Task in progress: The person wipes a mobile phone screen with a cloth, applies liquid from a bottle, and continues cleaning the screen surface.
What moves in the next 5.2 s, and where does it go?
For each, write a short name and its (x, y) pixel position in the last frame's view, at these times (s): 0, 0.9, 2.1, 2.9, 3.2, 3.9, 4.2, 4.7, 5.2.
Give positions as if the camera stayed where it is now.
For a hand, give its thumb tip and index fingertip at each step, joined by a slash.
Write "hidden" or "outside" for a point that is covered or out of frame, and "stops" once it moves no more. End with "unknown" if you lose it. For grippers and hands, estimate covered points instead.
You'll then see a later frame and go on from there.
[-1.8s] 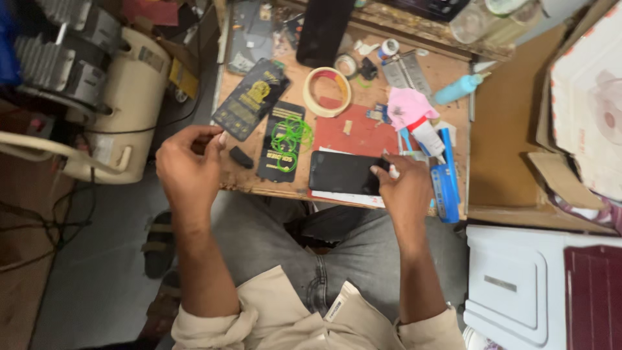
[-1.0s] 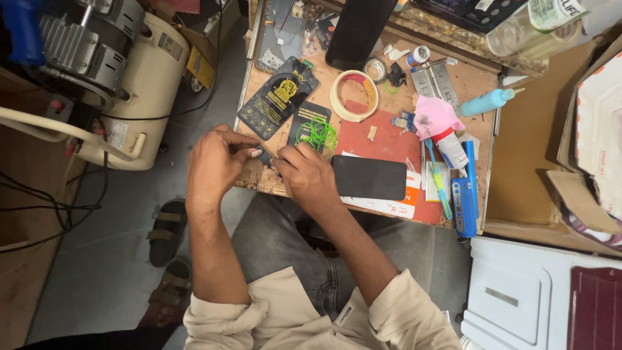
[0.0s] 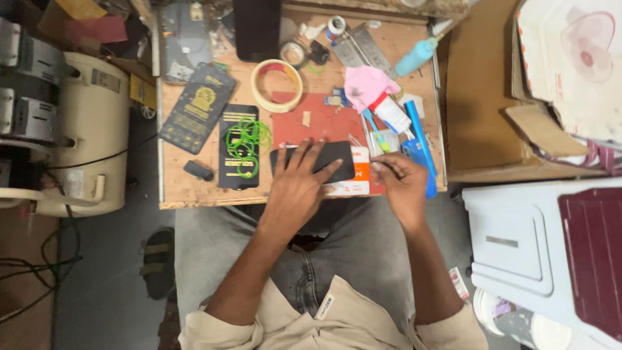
black smartphone: (313, 164) (299, 164) stops
left hand: (330, 189)/(340, 158) (324, 177)/(333, 156) (319, 181)/(331, 157) stops
right hand: (376, 164)/(374, 158) (345, 180)/(346, 150) (351, 190)/(347, 158) (344, 165)/(341, 131) (353, 194)/(347, 163) (358, 193)/(349, 164) (344, 156)/(338, 127) (349, 166)/(349, 134) (350, 160)/(362, 125)

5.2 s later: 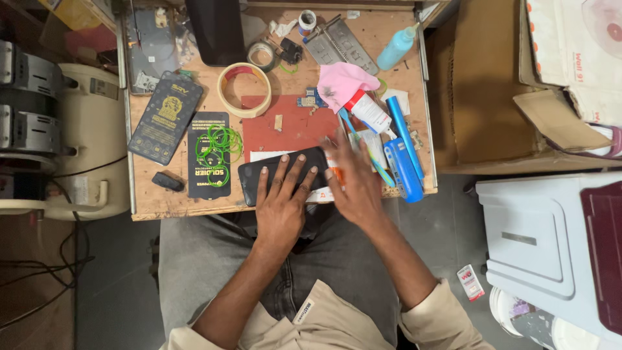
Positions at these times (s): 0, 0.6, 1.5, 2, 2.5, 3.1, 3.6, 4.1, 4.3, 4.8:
left hand: (304, 194)/(314, 168) (304, 195)/(313, 170) (305, 194)/(316, 168) (308, 193)/(316, 167) (306, 193)/(315, 167) (312, 193)/(316, 168) (307, 193)/(316, 169) (309, 194)/(317, 169) (317, 190)/(300, 147) (315, 179)/(290, 151)
right hand: (329, 171)/(338, 134) (316, 172)/(324, 128) (334, 156)/(326, 124) (333, 163)/(326, 127) (343, 164)/(341, 129) (323, 187)/(338, 142) (334, 194)/(336, 158) (346, 224)/(349, 184) (379, 199)/(386, 172) (354, 170)/(352, 164)

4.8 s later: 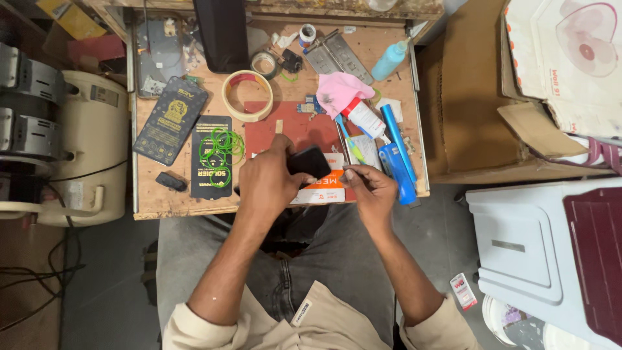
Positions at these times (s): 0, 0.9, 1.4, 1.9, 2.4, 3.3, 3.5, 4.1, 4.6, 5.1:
black smartphone: (289, 171) (266, 228) (257, 243) (249, 248) (246, 240) (245, 233) (243, 236) (243, 238) (243, 236) (243, 231)
left hand: (313, 177)/(289, 150) (285, 228)/(275, 203) (272, 222)/(251, 212) (267, 228)/(244, 219) (264, 225)/(242, 211) (262, 222)/(242, 212) (263, 225)/(242, 211) (256, 228)/(241, 211) (261, 226)/(240, 210) (260, 220)/(241, 210)
right hand: (349, 171)/(346, 165) (301, 229)/(315, 209) (267, 223)/(281, 206) (269, 238)/(281, 205) (260, 220)/(271, 200) (273, 202)/(269, 199) (236, 228)/(258, 200) (235, 229)/(261, 201) (250, 228)/(267, 199) (278, 201)/(280, 178)

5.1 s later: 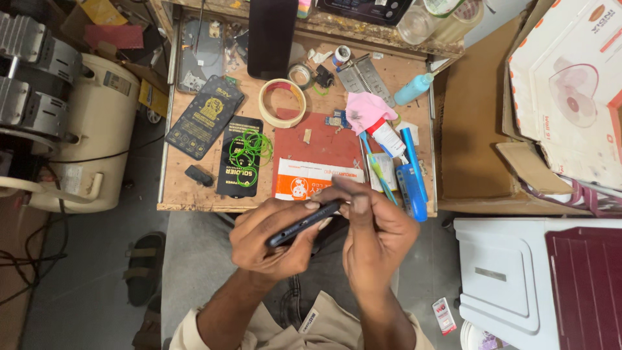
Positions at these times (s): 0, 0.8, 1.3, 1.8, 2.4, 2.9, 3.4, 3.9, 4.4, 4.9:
black smartphone: (305, 224) (311, 221) (309, 220) (314, 220) (312, 217) (311, 219) (310, 225) (310, 230) (307, 238) (306, 240)
left hand: (316, 216)/(308, 204) (322, 234)/(309, 203) (315, 217)/(307, 199) (320, 210)/(314, 198) (319, 209)/(313, 195) (317, 213)/(311, 197) (316, 228)/(310, 203) (322, 233)/(309, 208) (313, 226)/(307, 213) (314, 236)/(304, 218)
right hand: (348, 198)/(342, 179) (279, 247)/(362, 151) (289, 225)/(363, 153) (335, 199)/(369, 155) (337, 191)/(366, 146) (318, 203)/(359, 150) (290, 232)/(359, 161) (285, 235)/(360, 169) (308, 229)/(364, 169) (305, 233)/(359, 174)

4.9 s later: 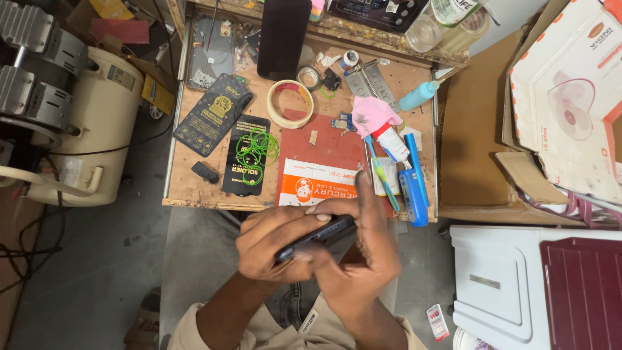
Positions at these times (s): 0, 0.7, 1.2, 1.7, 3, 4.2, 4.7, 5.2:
left hand: (322, 235)/(315, 216) (315, 222)/(309, 210) (319, 227)/(310, 212) (315, 232)/(308, 211) (314, 245)/(313, 214) (319, 227)/(314, 212) stops
right hand: (316, 231)/(370, 175) (312, 227)/(353, 171) (302, 235)/(354, 171) (304, 234)/(353, 169) (291, 240)/(368, 179) (347, 211)/(388, 162) (346, 213)/(388, 160) (331, 226)/(386, 166)

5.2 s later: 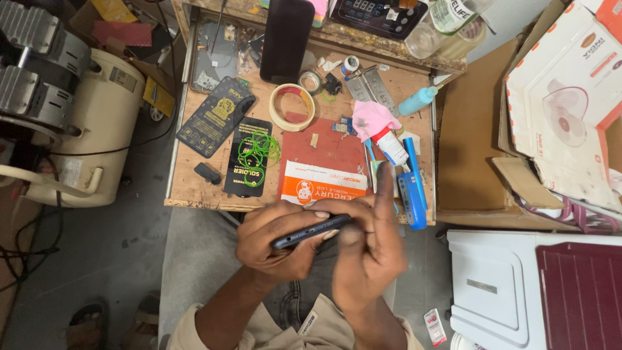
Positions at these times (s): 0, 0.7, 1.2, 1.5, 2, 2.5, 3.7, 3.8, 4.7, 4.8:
black smartphone: (311, 231) (302, 235) (293, 235) (298, 239) (279, 231) (297, 249) (275, 242) (275, 238) (282, 217) (274, 213)
left hand: (321, 226)/(316, 213) (318, 239)/(308, 217) (307, 228)/(302, 215) (311, 231)/(305, 213) (283, 216)/(278, 198) (298, 231)/(298, 213) (273, 226)/(268, 206) (272, 219)/(266, 201) (285, 197)/(277, 178) (268, 188)/(262, 172)
right hand: (335, 223)/(388, 167) (381, 200)/(397, 184) (323, 236)/(327, 214) (330, 245)/(333, 214) (316, 254)/(312, 220) (338, 287)/(352, 275) (318, 282)/(322, 261) (315, 291)/(320, 265) (307, 257)/(314, 207) (309, 270)/(316, 223)

